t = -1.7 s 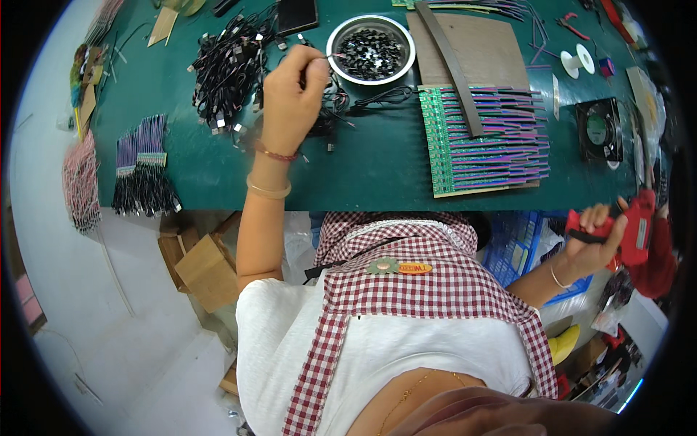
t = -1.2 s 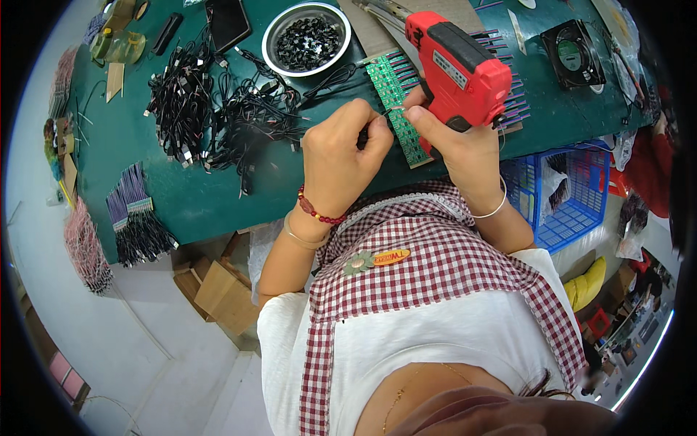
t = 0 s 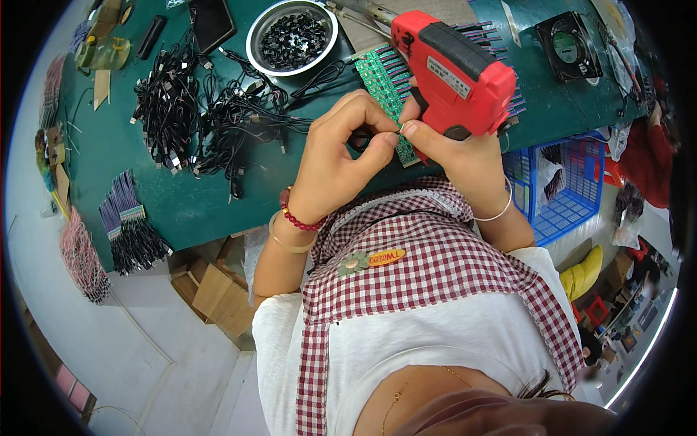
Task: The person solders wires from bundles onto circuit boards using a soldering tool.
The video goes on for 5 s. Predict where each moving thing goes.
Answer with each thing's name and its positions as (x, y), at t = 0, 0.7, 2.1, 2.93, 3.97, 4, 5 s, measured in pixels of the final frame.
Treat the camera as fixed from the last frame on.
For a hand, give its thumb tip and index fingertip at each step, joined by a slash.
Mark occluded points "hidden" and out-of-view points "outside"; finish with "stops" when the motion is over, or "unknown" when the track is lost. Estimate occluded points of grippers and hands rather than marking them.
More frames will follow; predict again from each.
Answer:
red soldering gun: (444, 68) (444, 69) (472, 110) (472, 114) (478, 116) (478, 116) (469, 125)
black USB cable: (360, 137) (365, 130) (367, 57) (365, 58) (367, 57) (366, 57) hidden
left hand: (391, 141)/(387, 134) (383, 126)/(381, 119) (355, 67)/(352, 62) stops
right hand: (408, 126)/(411, 108) (412, 129)/(418, 95) (457, 149)/(463, 137) (457, 151)/(465, 135) (460, 153)/(468, 132) (460, 154)/(468, 133) (455, 160)/(461, 142)

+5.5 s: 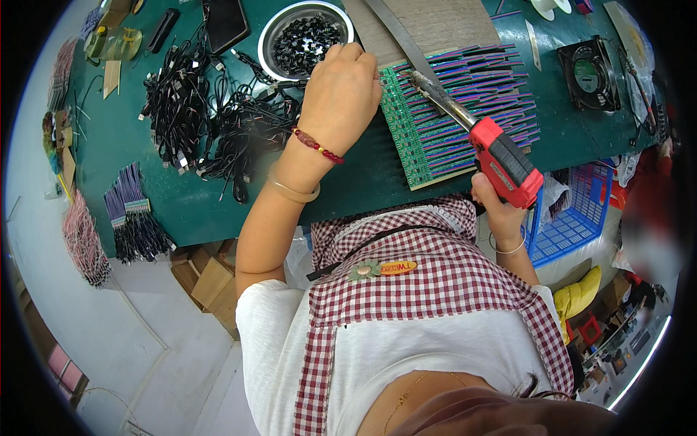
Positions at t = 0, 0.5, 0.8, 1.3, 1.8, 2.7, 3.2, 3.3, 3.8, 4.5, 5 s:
red soldering gun: (493, 146) (507, 136) (519, 132) (527, 134) (539, 132) (469, 98) (477, 104) (467, 106) (472, 107) (465, 102) (514, 120)
black USB cable: hidden hidden (282, 133) (252, 133) (298, 108) (377, 176) (381, 175) (382, 172) (389, 172) (389, 173) (368, 106)
left hand: (371, 78)/(367, 77) (319, 100)/(318, 64) (281, 141)/(275, 120) (247, 153)/(266, 136) (297, 115)/(302, 113) (401, 172)/(395, 169) (406, 167)/(397, 168) (407, 166)/(399, 164) (405, 162)/(402, 158) (411, 161)/(406, 157) (381, 102)/(375, 97)
right hand: (471, 180)/(480, 163) (485, 169)/(491, 147) (494, 162)/(497, 141) (502, 163)/(503, 142) (502, 162)/(507, 134) (438, 161)/(437, 136) (431, 160)/(433, 149) (431, 164)/(434, 153) (435, 161)/(436, 147) (430, 159)/(432, 140) (484, 158)/(487, 134)

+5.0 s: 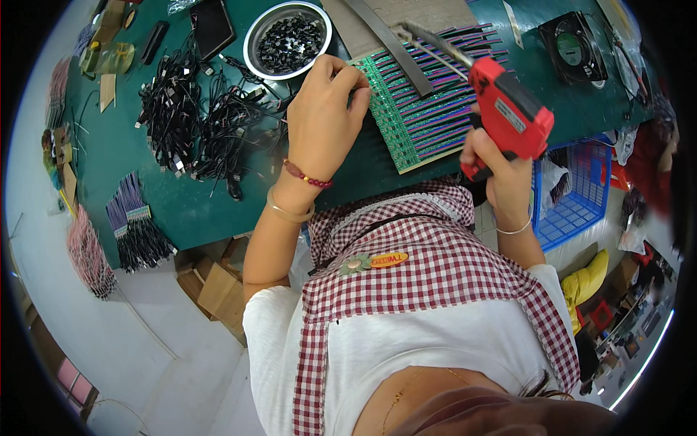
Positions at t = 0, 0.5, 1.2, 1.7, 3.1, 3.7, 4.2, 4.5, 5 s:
red soldering gun: (499, 96) (473, 126) (482, 130) (476, 138) (515, 110) (520, 112) (435, 77) (441, 79) (450, 75)
black USB cable: (353, 96) (369, 75) (370, 75) (372, 76) (312, 107) stops
black USB cable: hidden hidden hidden hidden (263, 138) (267, 134) (348, 145) (358, 160) (363, 149)
left hand: (365, 90)/(359, 86) (358, 76)/(353, 75) (360, 74)/(353, 73) (361, 76)/(355, 73) (265, 149)/(260, 145) (271, 134)/(273, 127) (366, 144)/(367, 151) (385, 156)/(383, 159) (374, 142)/(373, 139)
right hand: (472, 136)/(474, 113) (464, 159)/(464, 153) (467, 163)/(468, 150) (458, 173)/(463, 154) (493, 140)/(489, 120) (496, 142)/(492, 117) (397, 129)/(397, 110) (403, 131)/(402, 119) (413, 132)/(419, 92)

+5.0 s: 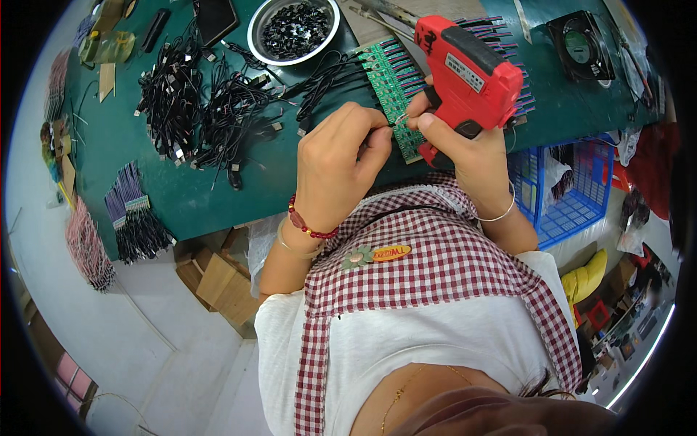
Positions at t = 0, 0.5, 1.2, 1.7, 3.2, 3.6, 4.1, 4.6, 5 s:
red soldering gun: (457, 65) (455, 73) (486, 131) (477, 136) (486, 137) (484, 138) (484, 141) (494, 140) (508, 126)
black USB cable: (368, 140) (380, 140) (373, 68) (378, 70) hidden (378, 73) (378, 74) (346, 84) (319, 95)
left hand: (380, 132)/(378, 129) (397, 130)/(391, 128) (366, 75)/(360, 72) (366, 74)/(359, 72) unknown
right hand: (419, 122)/(426, 82) (415, 134)/(424, 94) (470, 162)/(471, 143) (462, 165)/(466, 152) (465, 170)/(469, 152) (467, 170)/(470, 153) (464, 173)/(468, 157) (473, 167)/(476, 145) (483, 154)/(483, 131)

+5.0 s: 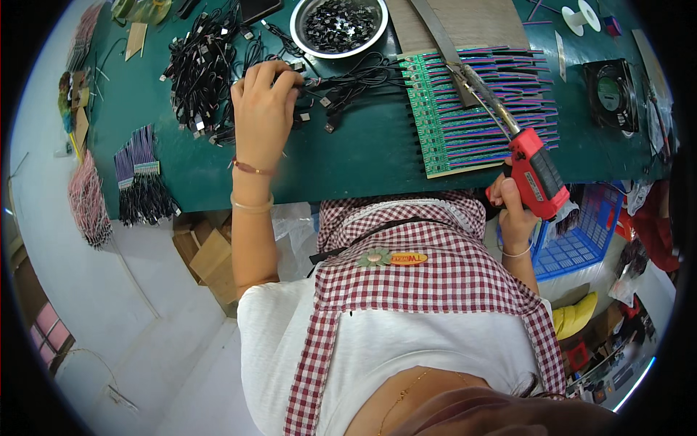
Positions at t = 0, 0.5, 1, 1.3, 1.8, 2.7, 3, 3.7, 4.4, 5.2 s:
red soldering gun: (530, 159) (543, 148) (506, 111) (507, 113) (504, 115) (525, 150) (509, 169) (509, 173) (511, 178) (506, 182)
black USB cable: (296, 85) (325, 89) (399, 151) (404, 157) (415, 157) (398, 100) (401, 99) (419, 97) (420, 96) hidden
left hand: (290, 90)/(295, 74) (342, 81)/(344, 77) (420, 146)/(411, 156) (423, 149)/(419, 158) (437, 150)/(431, 146) (406, 95)/(402, 90) (406, 94)/(402, 91) (408, 90)/(403, 88) (407, 88)/(405, 85) unknown
right hand: (502, 181)/(505, 159) (503, 174)/(510, 146) (452, 149)/(462, 121) (457, 149)/(459, 143) (466, 152)/(470, 137) (498, 177)/(501, 153) (488, 194)/(491, 176) (486, 197)/(493, 178) (487, 201)/(495, 177) (480, 204)/(484, 194)

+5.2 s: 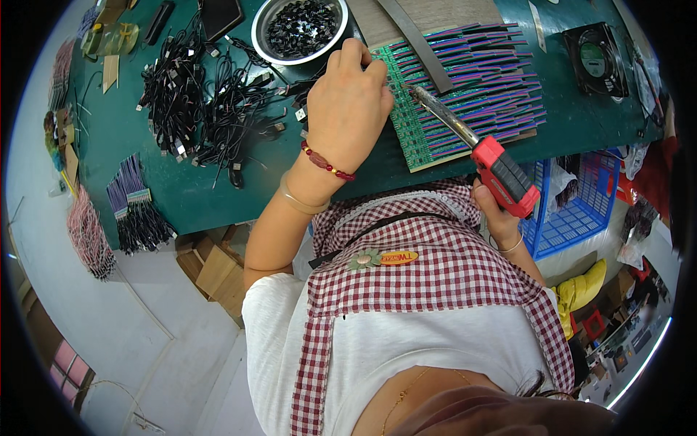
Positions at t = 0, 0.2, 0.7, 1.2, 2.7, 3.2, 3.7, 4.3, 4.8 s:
red soldering gun: (495, 163) (495, 164) (498, 159) (521, 156) (507, 96) (478, 86) (477, 92) (499, 87) (503, 145)
black USB cable: hidden hidden hidden hidden (354, 148) (390, 166) (397, 157) (386, 139) (367, 78)
right hand: (471, 190)/(474, 179) (471, 190)/(474, 180) (477, 187)/(479, 165) (493, 178)/(494, 153) (462, 137)/(475, 100) (437, 136)/(444, 114) (446, 140)/(446, 130) (456, 126)/(459, 107) (483, 176)/(484, 158)

